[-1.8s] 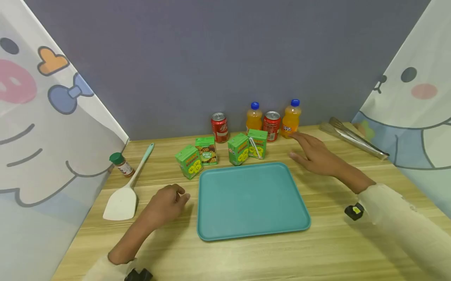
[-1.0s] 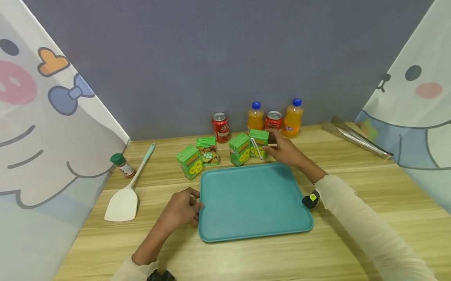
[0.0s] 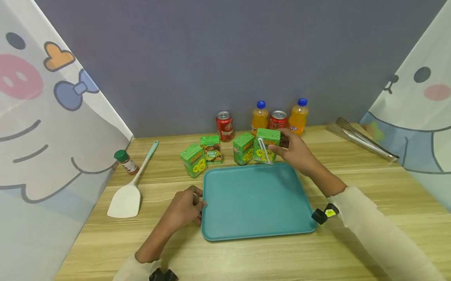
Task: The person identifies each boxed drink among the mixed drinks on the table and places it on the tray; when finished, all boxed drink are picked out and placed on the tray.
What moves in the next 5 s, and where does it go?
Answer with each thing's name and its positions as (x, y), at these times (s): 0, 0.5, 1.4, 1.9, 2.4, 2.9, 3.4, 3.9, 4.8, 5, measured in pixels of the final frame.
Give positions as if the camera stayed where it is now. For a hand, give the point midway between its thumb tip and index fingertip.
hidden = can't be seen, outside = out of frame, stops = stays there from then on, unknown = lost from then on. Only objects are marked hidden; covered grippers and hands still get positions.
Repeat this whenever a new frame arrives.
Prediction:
green drink carton with yellow flowers: (266, 146) (244, 176) (217, 211) stops
right hand: (271, 141) (245, 171) (216, 210) (215, 211) (226, 161) (244, 137) (245, 146) (247, 140) stops

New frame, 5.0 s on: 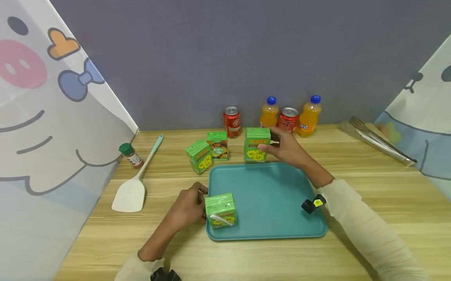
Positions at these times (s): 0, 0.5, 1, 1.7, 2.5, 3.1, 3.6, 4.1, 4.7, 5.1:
green drink carton with yellow flowers: (256, 145) (251, 153) (245, 159) (234, 167) (223, 181) stops
right hand: (259, 140) (254, 148) (247, 155) (234, 164) (222, 180) (221, 182) (228, 141) (220, 138) (221, 138) (226, 137)

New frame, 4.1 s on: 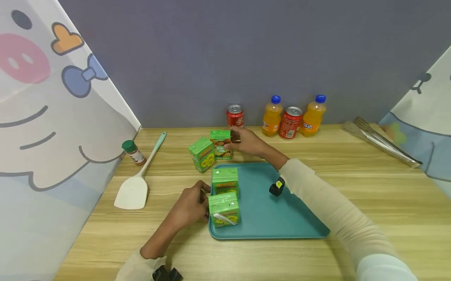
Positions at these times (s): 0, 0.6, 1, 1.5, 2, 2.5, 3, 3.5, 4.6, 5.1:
green drink carton with brown picture: (221, 144) (222, 144) (226, 143) (231, 143) (240, 144) (249, 147) (257, 156) (262, 172) (260, 207) (261, 206)
right hand: (223, 137) (224, 137) (229, 136) (234, 136) (243, 138) (252, 141) (263, 151) (267, 169) (264, 207) (265, 203)

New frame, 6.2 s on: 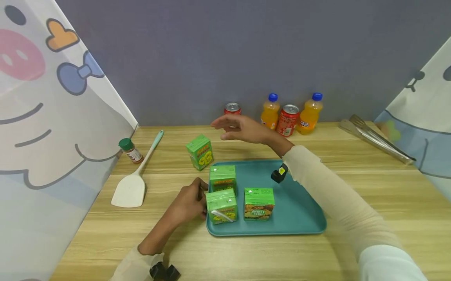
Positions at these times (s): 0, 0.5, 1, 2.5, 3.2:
green drink carton with yellow flowers: (200, 152) (200, 152) (199, 152) (220, 142) (236, 147)
right hand: (217, 130) (204, 137) (200, 146) (224, 135) (240, 142)

